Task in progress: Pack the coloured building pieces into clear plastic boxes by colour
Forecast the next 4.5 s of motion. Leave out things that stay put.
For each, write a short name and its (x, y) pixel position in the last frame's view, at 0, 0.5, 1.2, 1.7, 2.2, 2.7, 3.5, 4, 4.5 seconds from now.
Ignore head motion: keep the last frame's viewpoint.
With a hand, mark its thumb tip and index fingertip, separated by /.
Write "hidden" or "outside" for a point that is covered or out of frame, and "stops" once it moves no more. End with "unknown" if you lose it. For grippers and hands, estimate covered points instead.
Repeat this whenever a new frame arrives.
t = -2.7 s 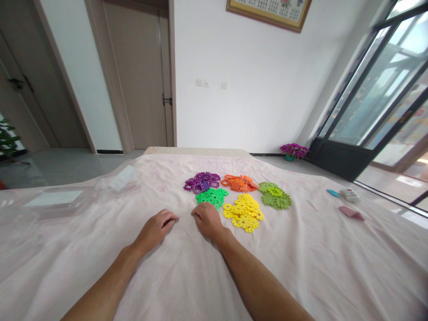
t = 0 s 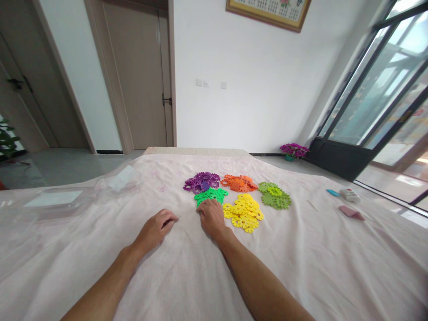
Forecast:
right hand: (201, 211)/(197, 213) (201, 211)/(197, 213) (201, 211)/(197, 213) (200, 211)/(196, 213) (200, 211)/(196, 213) (200, 211)/(196, 213) (200, 211)/(197, 207) (200, 204)/(198, 206) (205, 201)/(200, 199)

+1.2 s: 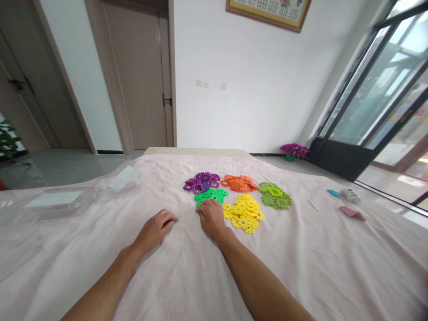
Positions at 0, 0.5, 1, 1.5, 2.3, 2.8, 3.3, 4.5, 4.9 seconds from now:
right hand: (201, 211)/(197, 214) (200, 211)/(196, 213) (200, 212)/(196, 213) (200, 211)/(196, 213) (200, 211)/(197, 207) (200, 204)/(198, 206) (205, 202)/(200, 199) (201, 208)/(197, 200) (202, 208)/(197, 200)

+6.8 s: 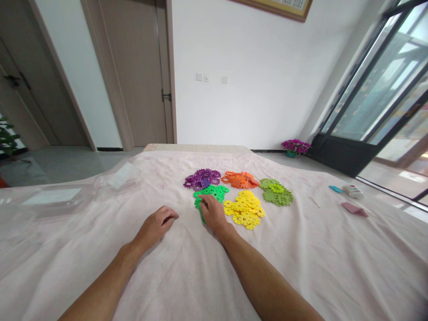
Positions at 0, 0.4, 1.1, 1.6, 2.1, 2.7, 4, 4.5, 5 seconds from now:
yellow snowflake building piece: hidden hidden hidden hidden hidden (211, 208) (228, 206) (230, 209) hidden
right hand: (202, 204)/(198, 197) (190, 219)/(189, 211) (200, 201)/(201, 207) (201, 199)/(201, 205) (203, 206)/(207, 217) (211, 216)/(211, 204) (233, 210)/(228, 203) (236, 211)/(230, 207) (204, 206)/(197, 207)

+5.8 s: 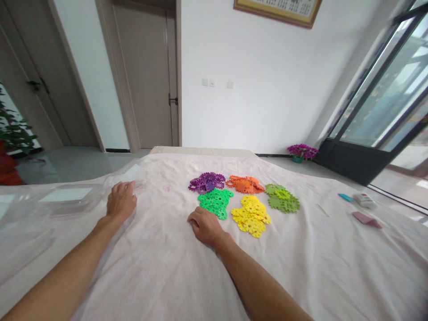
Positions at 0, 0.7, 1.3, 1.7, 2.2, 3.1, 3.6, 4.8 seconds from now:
clear plastic box base: (128, 183) (161, 197) (178, 216) (177, 222) (196, 233) stops
clear plastic lid with label: (130, 176) (162, 190) (181, 207) (188, 197) (178, 205) (132, 185) (170, 179) (185, 187)
left hand: (133, 195)/(135, 183) (160, 206)/(163, 204) (181, 226)/(185, 224) (183, 226)/(187, 222) (166, 210)/(155, 192) (142, 198)/(145, 196) (167, 190)/(174, 188) (180, 205)/(184, 204)
right hand: (195, 223)/(190, 223) (195, 220)/(190, 220) (204, 213)/(200, 199) (202, 208)/(199, 206) (198, 214)/(191, 213) (213, 201)/(211, 192) (247, 209)/(253, 203) (254, 210)/(256, 205)

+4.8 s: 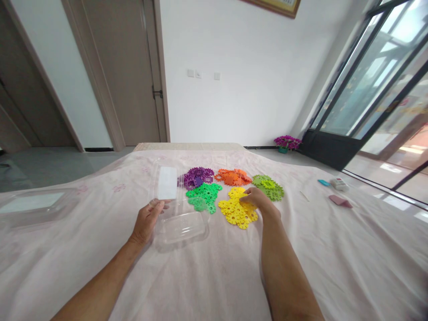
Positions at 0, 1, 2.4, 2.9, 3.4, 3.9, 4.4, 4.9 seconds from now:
bunch of yellow building pieces: (246, 203) (209, 196) (179, 227) (179, 227) (179, 227) (179, 227) (179, 227) hidden
yellow snowflake building piece: hidden hidden (227, 201) (212, 191) hidden hidden hidden hidden
yellow snowflake building piece: hidden hidden hidden hidden (220, 204) (220, 203) (209, 189) hidden
right hand: (242, 201)/(244, 196) (204, 193)/(207, 186) (228, 208)/(227, 200) (209, 191)/(210, 188) (219, 199)/(220, 200) (220, 208)/(220, 198) (209, 190)/(210, 187) (224, 207)/(222, 199)

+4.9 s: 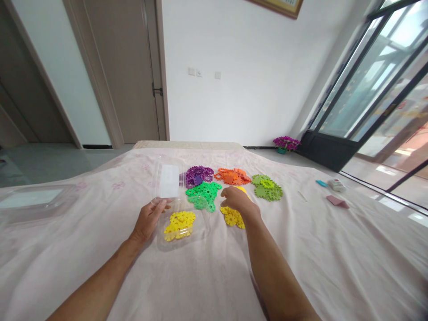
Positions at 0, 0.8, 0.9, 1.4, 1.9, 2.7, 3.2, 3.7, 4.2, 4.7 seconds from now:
yellow snowflake building piece: hidden (224, 203) (224, 196) (192, 203) (196, 215) (196, 215) (196, 215) (196, 215) hidden hidden
yellow snowflake building piece: hidden hidden hidden hidden hidden (243, 217) (242, 217) (222, 193) hidden hidden
right hand: (224, 206)/(222, 198) (226, 203)/(222, 198) (224, 196)/(223, 195) (194, 199)/(194, 196) (226, 200)/(225, 193) (239, 217)/(240, 206) (239, 221)/(240, 213) (221, 194)/(226, 193) (226, 208)/(225, 202) (232, 228)/(225, 214)

